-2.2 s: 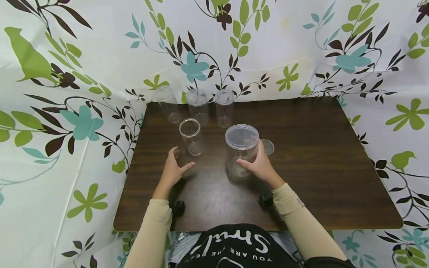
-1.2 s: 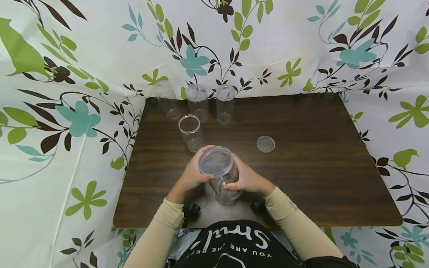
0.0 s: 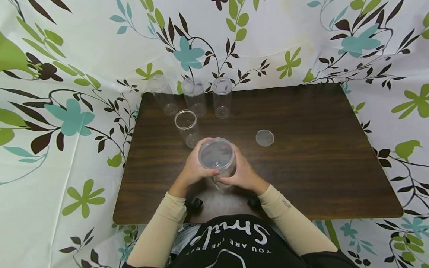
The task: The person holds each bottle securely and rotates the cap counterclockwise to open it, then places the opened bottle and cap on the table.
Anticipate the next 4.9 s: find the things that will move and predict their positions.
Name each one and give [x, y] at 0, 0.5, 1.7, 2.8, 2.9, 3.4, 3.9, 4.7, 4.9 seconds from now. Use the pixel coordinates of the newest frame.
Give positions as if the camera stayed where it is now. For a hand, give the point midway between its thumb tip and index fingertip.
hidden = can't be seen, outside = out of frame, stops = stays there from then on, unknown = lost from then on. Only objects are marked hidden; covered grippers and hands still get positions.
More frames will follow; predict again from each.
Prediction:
wide clear plastic jar: [220, 167] [222, 166] [225, 175] [219, 164] [221, 167] [225, 171] [225, 167] [223, 163] [228, 167]
right hand: [220, 162] [221, 160] [226, 167] [221, 164] [223, 164] [226, 167] [227, 165] [230, 157] [235, 162]

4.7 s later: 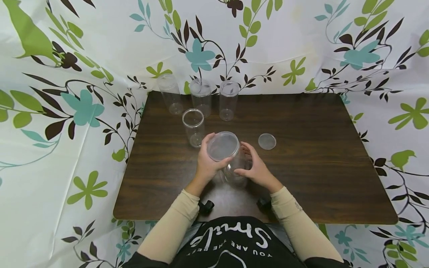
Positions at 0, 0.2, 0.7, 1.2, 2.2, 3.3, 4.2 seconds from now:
wide clear plastic jar: [229, 162] [234, 166] [230, 161] [229, 156] [228, 158] [229, 171] [230, 157]
wide translucent jar lid: [223, 146] [227, 150] [224, 146] [222, 143] [223, 144] [227, 154] [228, 145]
right hand: [236, 157] [242, 161] [233, 161] [231, 160] [230, 158] [233, 167] [234, 160]

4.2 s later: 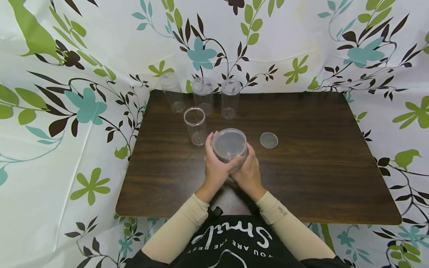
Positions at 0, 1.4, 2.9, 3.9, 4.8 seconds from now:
wide clear plastic jar: [231, 156] [231, 154] [231, 155] [229, 166] [231, 154]
left hand: [226, 144] [226, 142] [223, 145] [217, 146] [223, 145]

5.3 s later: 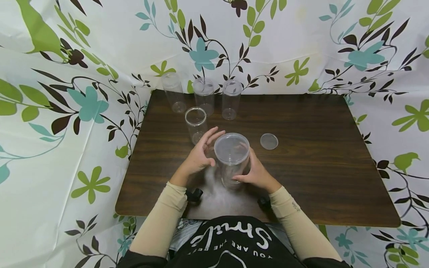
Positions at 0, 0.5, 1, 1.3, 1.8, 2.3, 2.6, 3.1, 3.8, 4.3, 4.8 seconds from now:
wide translucent jar lid: [232, 148] [233, 146] [232, 144] [234, 144] [227, 153] [226, 151] [226, 145] [233, 143] [224, 153] [224, 149] [228, 146]
left hand: [215, 145] [227, 147] [230, 149] [217, 147] [211, 144] [218, 147] [225, 145] [225, 145] [215, 148] [222, 146] [228, 145]

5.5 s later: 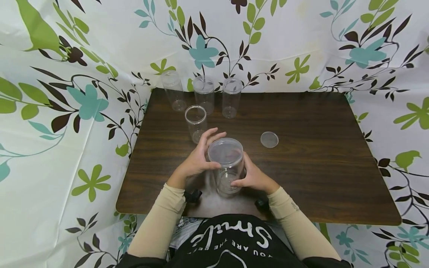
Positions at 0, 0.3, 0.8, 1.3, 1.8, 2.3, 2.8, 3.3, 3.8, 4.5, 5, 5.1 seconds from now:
wide clear plastic jar: [227, 169] [228, 164] [230, 159] [237, 152] [245, 143] [242, 136] [238, 132] stops
wide translucent jar lid: [225, 152] [226, 149] [223, 141] [209, 143] [191, 147] [187, 147] [183, 145] [177, 143] stops
left hand: [216, 146] [222, 146] [219, 138] [203, 140] [183, 145] [178, 145] [174, 144] [169, 142] [162, 138] [161, 142] [156, 135] [155, 130]
right hand: [231, 167] [232, 164] [231, 161] [240, 154] [247, 145] [244, 137] [240, 132] stops

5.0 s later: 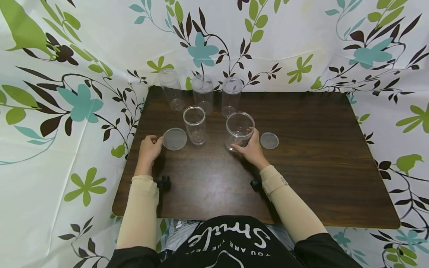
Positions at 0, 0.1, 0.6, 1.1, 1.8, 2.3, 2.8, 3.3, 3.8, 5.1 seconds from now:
tall clear plastic jar with lid: [172, 89] [172, 89] [172, 89] [172, 89] [172, 91] [172, 90] [169, 98] [154, 109] [147, 118] [226, 176]
left hand: [153, 136] [152, 131] [157, 108] [161, 95] [165, 90] [167, 89] [164, 94] [149, 105] [142, 115] [223, 176]
right hand: [240, 136] [240, 136] [240, 136] [241, 137] [242, 138] [242, 139] [242, 139] [241, 141] [244, 142] [230, 159]

